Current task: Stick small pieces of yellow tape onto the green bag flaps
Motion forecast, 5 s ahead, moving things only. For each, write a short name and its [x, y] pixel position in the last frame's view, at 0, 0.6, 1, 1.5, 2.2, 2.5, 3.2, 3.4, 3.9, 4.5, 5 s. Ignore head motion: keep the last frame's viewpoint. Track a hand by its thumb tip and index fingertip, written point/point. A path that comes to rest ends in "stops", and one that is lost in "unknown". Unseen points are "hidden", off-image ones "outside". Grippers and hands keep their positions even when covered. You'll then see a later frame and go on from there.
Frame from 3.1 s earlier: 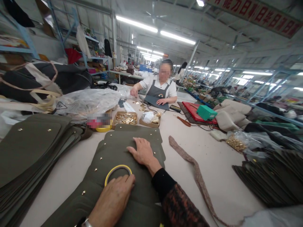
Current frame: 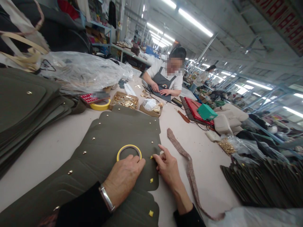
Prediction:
yellow tape roll: [129, 155] [129, 155] [135, 155] [141, 160] [136, 160] [140, 158] [140, 160] [138, 162] [135, 153] stops
small yellow tape piece: [151, 156] hidden hidden hidden hidden [153, 178] stops
small yellow tape piece: hidden hidden hidden hidden hidden hidden hidden [152, 171] [155, 161] stops
left hand: [136, 167]/[140, 170] [137, 167]/[140, 170] [144, 163]/[153, 153] [148, 169]/[153, 162] [147, 167]/[147, 173] [151, 170]/[152, 173] [149, 170]/[152, 172] [150, 171]/[152, 173] [141, 167]/[143, 169] stops
right hand: [156, 156]/[156, 150] [153, 158]/[151, 160] [156, 173]/[152, 175] [156, 169]/[152, 172] [156, 169]/[151, 171] [162, 160]/[160, 162] [157, 171]/[154, 174] [157, 168]/[155, 172] [159, 162]/[158, 168] [158, 162]/[155, 166] [155, 163]/[154, 168]

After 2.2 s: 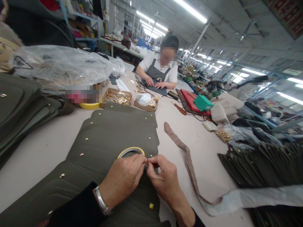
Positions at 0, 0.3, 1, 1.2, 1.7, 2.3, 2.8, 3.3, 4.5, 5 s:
yellow tape roll: [131, 156] [135, 155] [135, 157] [133, 158] [131, 150] stops
small yellow tape piece: hidden hidden hidden [148, 166] [152, 155] [151, 156] [151, 157] [150, 156] [151, 172] [151, 172]
left hand: [144, 163]/[144, 168] [147, 166]/[149, 168] [145, 165]/[148, 167] [146, 166]/[149, 168] [138, 163]/[141, 165] [140, 162]/[141, 164] [139, 162]/[142, 165] [138, 163]/[141, 165] [139, 158]/[146, 154] [140, 160]/[148, 145]
right hand: [153, 164]/[148, 166] [159, 154]/[157, 156] [154, 166]/[150, 169] [154, 163]/[152, 167] [156, 156]/[156, 162] [155, 157]/[153, 161] [153, 157]/[151, 162] [157, 158]/[154, 158] [155, 165]/[152, 169] [147, 160]/[142, 162]

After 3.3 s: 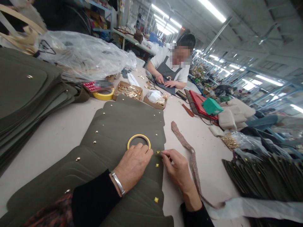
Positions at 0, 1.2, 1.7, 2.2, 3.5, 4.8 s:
small yellow tape piece: [158, 153] [159, 167] [159, 167] [159, 167] [159, 167] hidden
left hand: [146, 157]/[149, 159] [149, 152]/[155, 150] [150, 154]/[159, 141] [148, 154]/[149, 159] [141, 157]/[147, 160] [151, 155]/[158, 142]
right hand: [165, 155]/[161, 154] [162, 161]/[159, 165] [156, 156]/[152, 156] [157, 156]/[153, 159] [164, 149]/[161, 150] [158, 156]/[153, 157]

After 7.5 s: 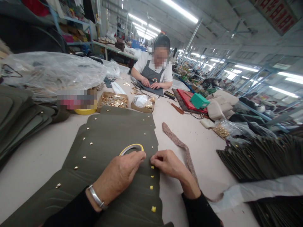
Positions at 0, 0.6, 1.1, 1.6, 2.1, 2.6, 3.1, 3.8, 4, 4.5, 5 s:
yellow tape roll: [132, 153] [131, 155] [132, 154] [127, 152] [129, 154] [128, 155] [128, 153] [129, 151] [130, 150] [127, 149] [120, 144]
small yellow tape piece: hidden hidden hidden [142, 157] [152, 147] [151, 147] hidden hidden hidden hidden [146, 168]
small yellow tape piece: hidden hidden hidden hidden hidden hidden hidden hidden hidden [143, 152] [148, 146]
left hand: [139, 160]/[145, 158] [141, 163]/[146, 147] [140, 162]/[146, 151] [139, 160]/[140, 165] [135, 167]/[140, 170] [135, 165]/[139, 167] [139, 162]/[141, 166] [138, 158]/[143, 143] [138, 159]/[143, 145] [138, 159]/[140, 165] [131, 151]/[134, 153]
right hand: [155, 162]/[152, 165] [150, 159]/[143, 158] [149, 160]/[145, 163] [146, 157]/[145, 159] [154, 147]/[153, 150] [156, 144]/[156, 140] [153, 147]/[151, 149] [145, 157]/[140, 157] [145, 157]/[141, 159] [147, 151]/[146, 153] [150, 146]/[149, 148]

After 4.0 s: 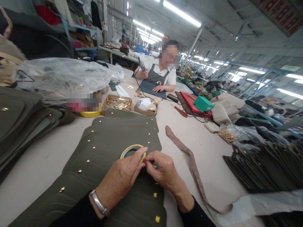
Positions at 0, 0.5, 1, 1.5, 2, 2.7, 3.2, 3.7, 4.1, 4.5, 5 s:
yellow tape roll: [133, 154] [130, 154] [123, 148] [121, 150] [120, 151] [123, 151] [130, 155] [130, 153] [131, 153] [131, 153] [127, 153]
small yellow tape piece: hidden [147, 157] [151, 150] [150, 163] hidden hidden hidden hidden hidden [150, 162] [150, 162]
left hand: [142, 164]/[147, 150] [141, 165]/[144, 172] [134, 156]/[137, 157] [132, 158]/[134, 160] [133, 158]/[134, 160] [135, 158]/[136, 160] [140, 161]/[145, 144] [139, 161]/[142, 162] unknown
right hand: [149, 163]/[144, 165] [151, 156]/[149, 158] [153, 151]/[152, 153] [152, 161]/[152, 164] [152, 162]/[149, 157] [152, 162]/[150, 166] [149, 160]/[144, 157] [148, 161]/[145, 164] unknown

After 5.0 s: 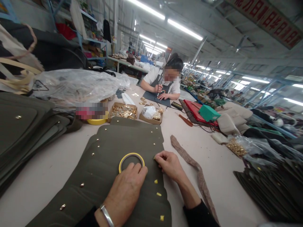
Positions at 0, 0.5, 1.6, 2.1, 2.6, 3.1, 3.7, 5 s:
yellow tape roll: [132, 164] [130, 165] [144, 163] [148, 149] [145, 149] [142, 149] [138, 151] hidden
left hand: [137, 176]/[144, 179] [138, 176]/[143, 180] [150, 171]/[151, 174] [155, 156]/[155, 144] [155, 159]/[158, 148] [152, 158]/[154, 164] [144, 160]/[148, 164] unknown
right hand: [157, 157]/[156, 162] [158, 155]/[158, 149] [165, 163]/[161, 165] [162, 153]/[159, 153] [159, 159]/[155, 160] [160, 158]/[157, 161] [160, 160]/[159, 163] [160, 159]/[157, 159]

